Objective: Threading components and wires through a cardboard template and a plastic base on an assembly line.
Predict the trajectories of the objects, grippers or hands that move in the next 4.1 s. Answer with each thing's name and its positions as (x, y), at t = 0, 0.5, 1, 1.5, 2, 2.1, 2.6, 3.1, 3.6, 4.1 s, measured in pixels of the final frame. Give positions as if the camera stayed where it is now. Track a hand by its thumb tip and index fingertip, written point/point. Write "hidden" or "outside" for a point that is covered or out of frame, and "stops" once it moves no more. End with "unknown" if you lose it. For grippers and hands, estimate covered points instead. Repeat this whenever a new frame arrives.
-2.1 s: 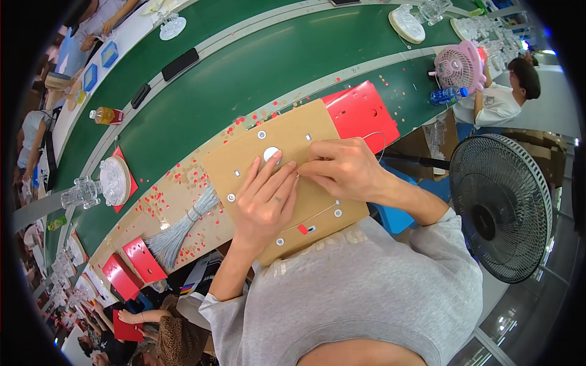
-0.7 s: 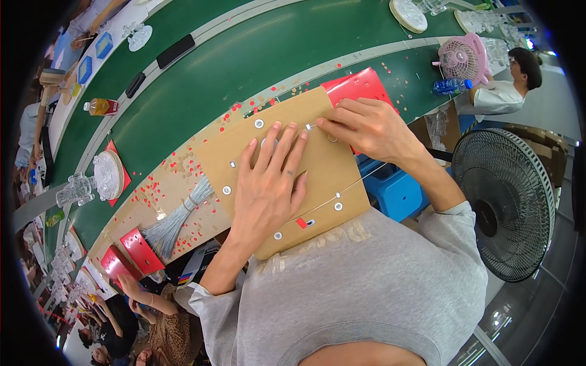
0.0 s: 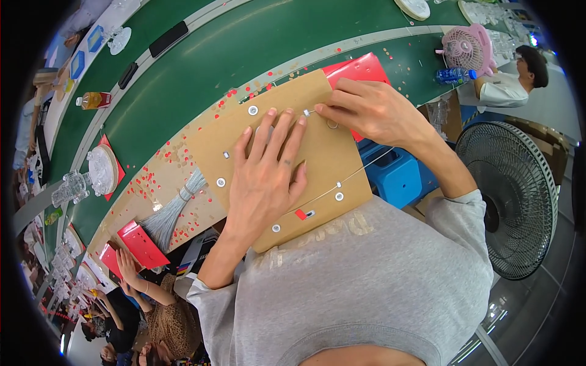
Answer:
thin silver wire: (375, 159) (374, 164) (376, 166) (376, 163) (373, 165) (373, 164) (376, 160) (390, 113) (359, 119) (354, 131)
right hand: (343, 121)/(321, 104) (349, 125)/(323, 106) (350, 123)/(325, 107) (346, 120)/(315, 108) (342, 123)/(319, 110) (350, 120)/(328, 107) (345, 118)/(334, 106) (318, 152)/(309, 137) (301, 141)/(297, 136) (269, 143)/(241, 144)

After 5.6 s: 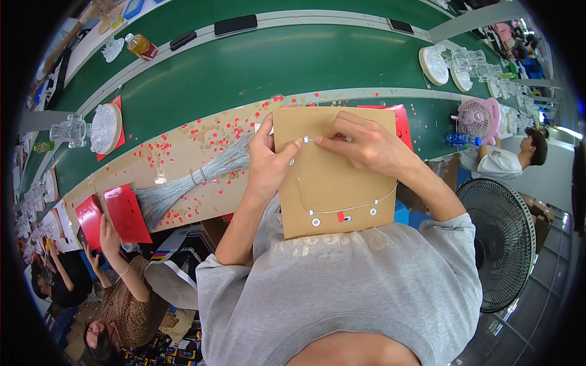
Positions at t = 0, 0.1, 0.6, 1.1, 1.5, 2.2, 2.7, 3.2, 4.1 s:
red sheet template with brown cardboard backing: (336, 172) (335, 171) (336, 172) (337, 171) (339, 170) (335, 161) (338, 160) (341, 160) (338, 146)
thin silver wire: (389, 193) (389, 192) (390, 193) (390, 193) (389, 195) (387, 156) (378, 164) (378, 157) (334, 181)
left hand: (299, 140)/(293, 110) (298, 140)/(292, 108) (295, 147)/(286, 104) (298, 153)/(290, 104) (297, 151)/(296, 103) (289, 128)/(288, 132) (280, 113)/(281, 122) (288, 121)/(288, 140) (300, 147)/(298, 117)
right hand: (345, 151)/(320, 139) (342, 152)/(318, 138) (335, 154)/(313, 138) (333, 152)/(320, 139) (331, 149)/(315, 136) (377, 180)/(391, 164) (367, 186)/(381, 169) (367, 187)/(375, 170) (314, 113)/(317, 82)

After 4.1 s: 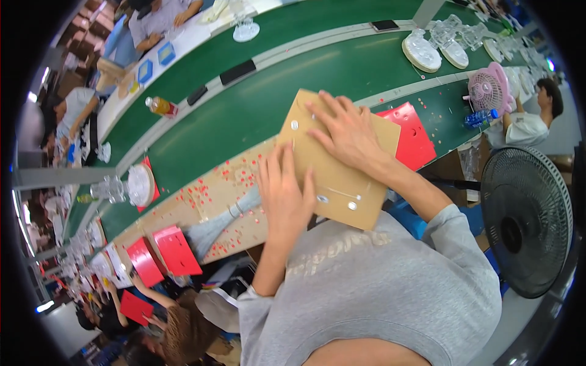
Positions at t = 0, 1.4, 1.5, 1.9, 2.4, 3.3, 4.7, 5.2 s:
red sheet template with brown cardboard backing: (337, 160) (343, 186) (340, 187) (336, 190) (338, 189) (336, 191) (341, 181) (344, 181)
thin silver wire: (341, 192) (352, 224) (350, 224) (350, 221) (348, 219) (350, 220) (352, 218) (355, 220)
left hand: (301, 168)/(291, 144) (314, 157)/(317, 149) (311, 155)/(313, 150) (304, 153)/(303, 151) (304, 149)/(301, 147) (304, 167)/(303, 163) (302, 158)/(304, 146) (307, 160)/(308, 151)
right hand: (310, 136)/(304, 109) (338, 150)/(333, 147) (332, 153)/(330, 149) (318, 152)/(319, 152) (314, 154)/(320, 151) (308, 154)/(307, 151) (327, 151)/(330, 145) (329, 152)/(327, 147)

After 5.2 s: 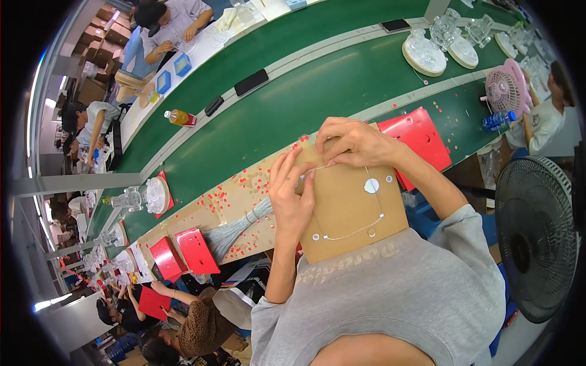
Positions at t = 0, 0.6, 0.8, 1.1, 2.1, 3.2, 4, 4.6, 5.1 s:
red sheet template with brown cardboard backing: (346, 194) (347, 190) (347, 188) (342, 184) (335, 156) (264, 128) (289, 107) stops
thin silver wire: (355, 232) (356, 228) (357, 228) (357, 226) (368, 186) hidden hidden hidden hidden
left hand: (310, 174)/(311, 166) (305, 178)/(324, 156) (311, 180)/(326, 157) (317, 183)/(327, 159) (254, 147)/(248, 133) unknown
right hand: (332, 166)/(329, 161) (333, 158)/(336, 147) (334, 156)/(336, 146) (332, 157)/(327, 141) (351, 176)/(346, 160) (274, 120)/(273, 118) (383, 192)/(382, 190) (330, 182)/(320, 164) (432, 9)/(455, 12)

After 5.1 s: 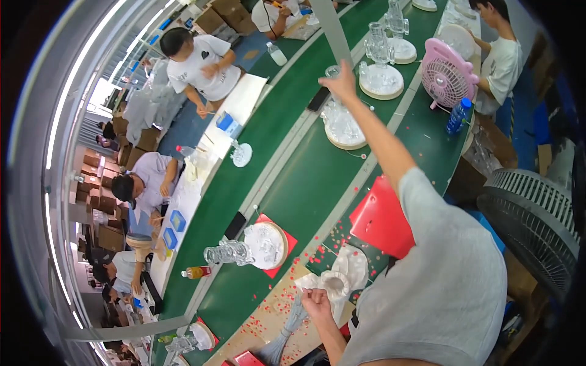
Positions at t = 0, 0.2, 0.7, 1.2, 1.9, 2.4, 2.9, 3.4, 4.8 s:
round white plastic base with clear figure: (343, 117) (334, 129) (284, 275) (303, 338) (320, 287) (322, 282) (320, 281) (310, 285) (299, 286)
red sheet template with brown cardboard backing: (383, 218) (383, 218) (383, 218) (383, 218) (383, 218) (383, 218) (383, 218) (383, 218) (406, 159)
left hand: (301, 292)/(304, 289) (307, 288)/(308, 278) (284, 313)/(299, 289) outside/(289, 357) (306, 338)/(288, 323) (281, 328)/(278, 309) (280, 333)/(280, 316) (305, 335)/(307, 338) (290, 334)/(303, 341)
right hand: (319, 77)/(339, 57) (312, 103)/(314, 87) (297, 298)/(270, 297) (340, 289)/(321, 291) (325, 330)/(309, 324) (339, 331)/(312, 324) (335, 330)/(306, 328) (334, 328)/(309, 331) (385, 191)/(400, 168)

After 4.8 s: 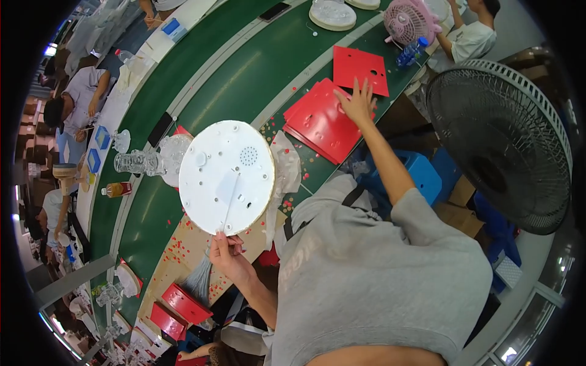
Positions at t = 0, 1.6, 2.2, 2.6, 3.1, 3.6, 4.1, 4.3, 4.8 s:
round white plastic base with clear figure: (226, 178) (234, 170) (243, 120) (228, 184) (210, 210) hidden hidden hidden hidden
red sheet template with brown cardboard backing: (360, 70) (249, 79) (225, 190) (208, 175) (235, 180) (240, 183) stops
left hand: (215, 235)/(231, 245) (226, 223)/(244, 231) (242, 231)/(236, 222) (217, 238)/(250, 224) (220, 243)/(242, 214) (232, 234)/(247, 229) (239, 236)/(250, 230) (233, 236)/(246, 231) (232, 240)/(238, 234)
right hand: (333, 93)/(353, 76) (321, 90)/(320, 66) (274, 224)/(254, 215) (288, 185)/(273, 181) (277, 221)/(260, 219) (276, 227)/(260, 225) (283, 174)/(272, 151) (289, 171)/(279, 143) (288, 173)/(276, 145)

